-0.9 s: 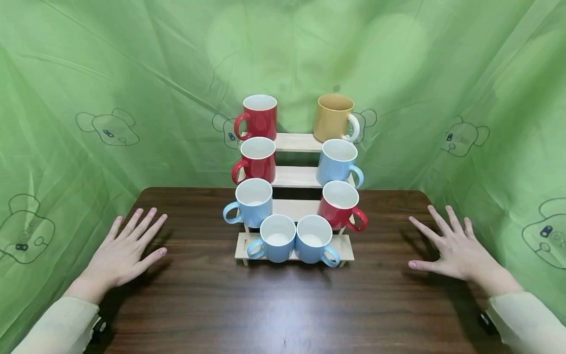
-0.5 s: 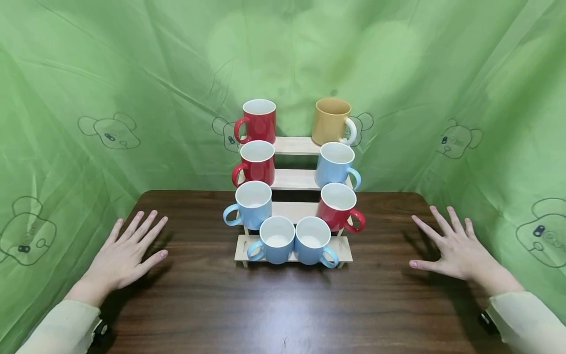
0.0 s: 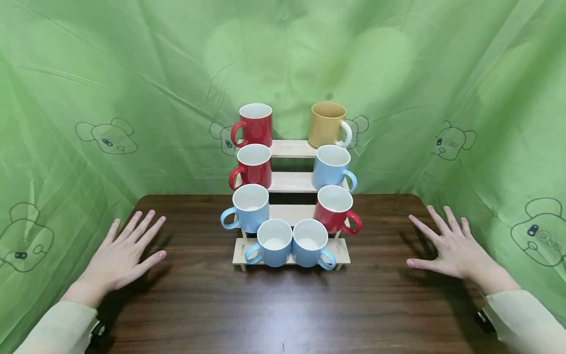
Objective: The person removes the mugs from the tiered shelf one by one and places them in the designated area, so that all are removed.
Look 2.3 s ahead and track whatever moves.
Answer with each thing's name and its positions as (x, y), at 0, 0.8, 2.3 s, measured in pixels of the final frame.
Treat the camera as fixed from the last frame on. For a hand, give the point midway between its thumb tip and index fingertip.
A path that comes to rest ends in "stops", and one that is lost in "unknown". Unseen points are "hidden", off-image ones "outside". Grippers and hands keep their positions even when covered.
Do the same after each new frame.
right hand: (412, 240) (412, 229) (349, 128)

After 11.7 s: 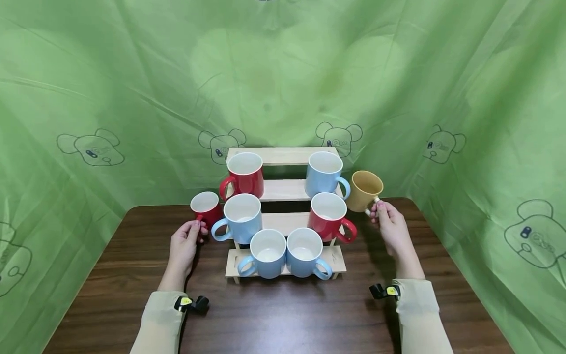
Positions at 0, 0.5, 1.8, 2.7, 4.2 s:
yellow mug with white handle: (364, 191) (362, 198) (360, 206) stops
left hand: (198, 224) (197, 224) (198, 223) (193, 224) (194, 186)
right hand: (376, 207) (372, 213) (370, 223) stops

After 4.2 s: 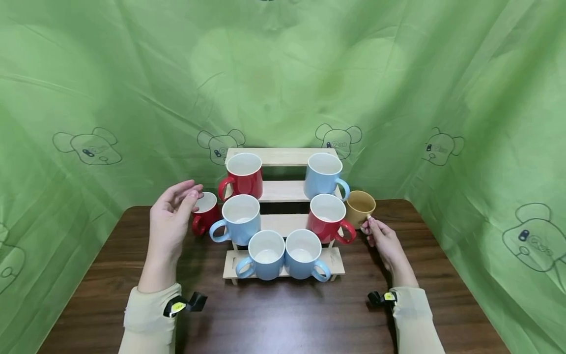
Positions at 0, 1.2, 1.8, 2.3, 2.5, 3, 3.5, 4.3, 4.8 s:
red mug with white interior: (245, 174) (245, 174) (245, 174) (244, 173) (244, 173) (244, 171) (237, 162) (195, 157) (178, 170)
left hand: (192, 187) (225, 185) (225, 186) (224, 185) (225, 186) (224, 182) (215, 174) (173, 172) (159, 186)

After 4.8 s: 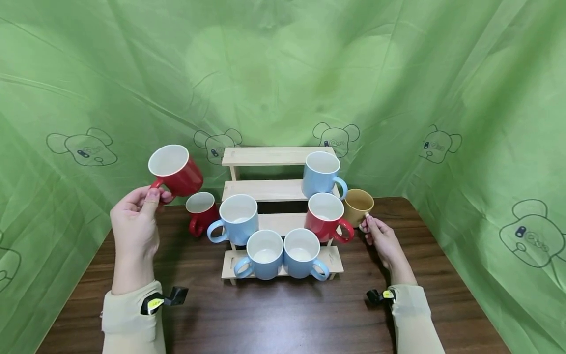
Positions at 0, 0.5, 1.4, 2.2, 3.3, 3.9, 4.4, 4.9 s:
red mug with white interior: (175, 170) (167, 178) (158, 188) (159, 196) (168, 206) stops
left hand: (155, 186) (149, 193) (143, 201) (147, 209) (156, 218) stops

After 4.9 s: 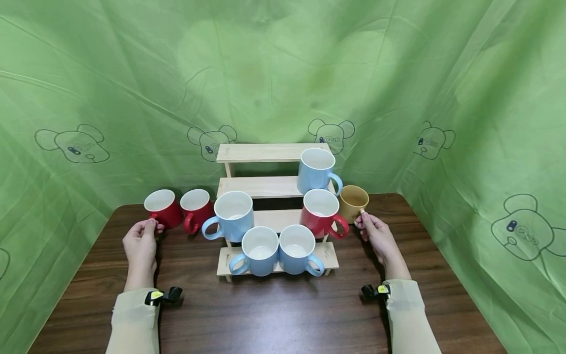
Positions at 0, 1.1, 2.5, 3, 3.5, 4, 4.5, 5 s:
right hand: (360, 219) (372, 204) (339, 180) stops

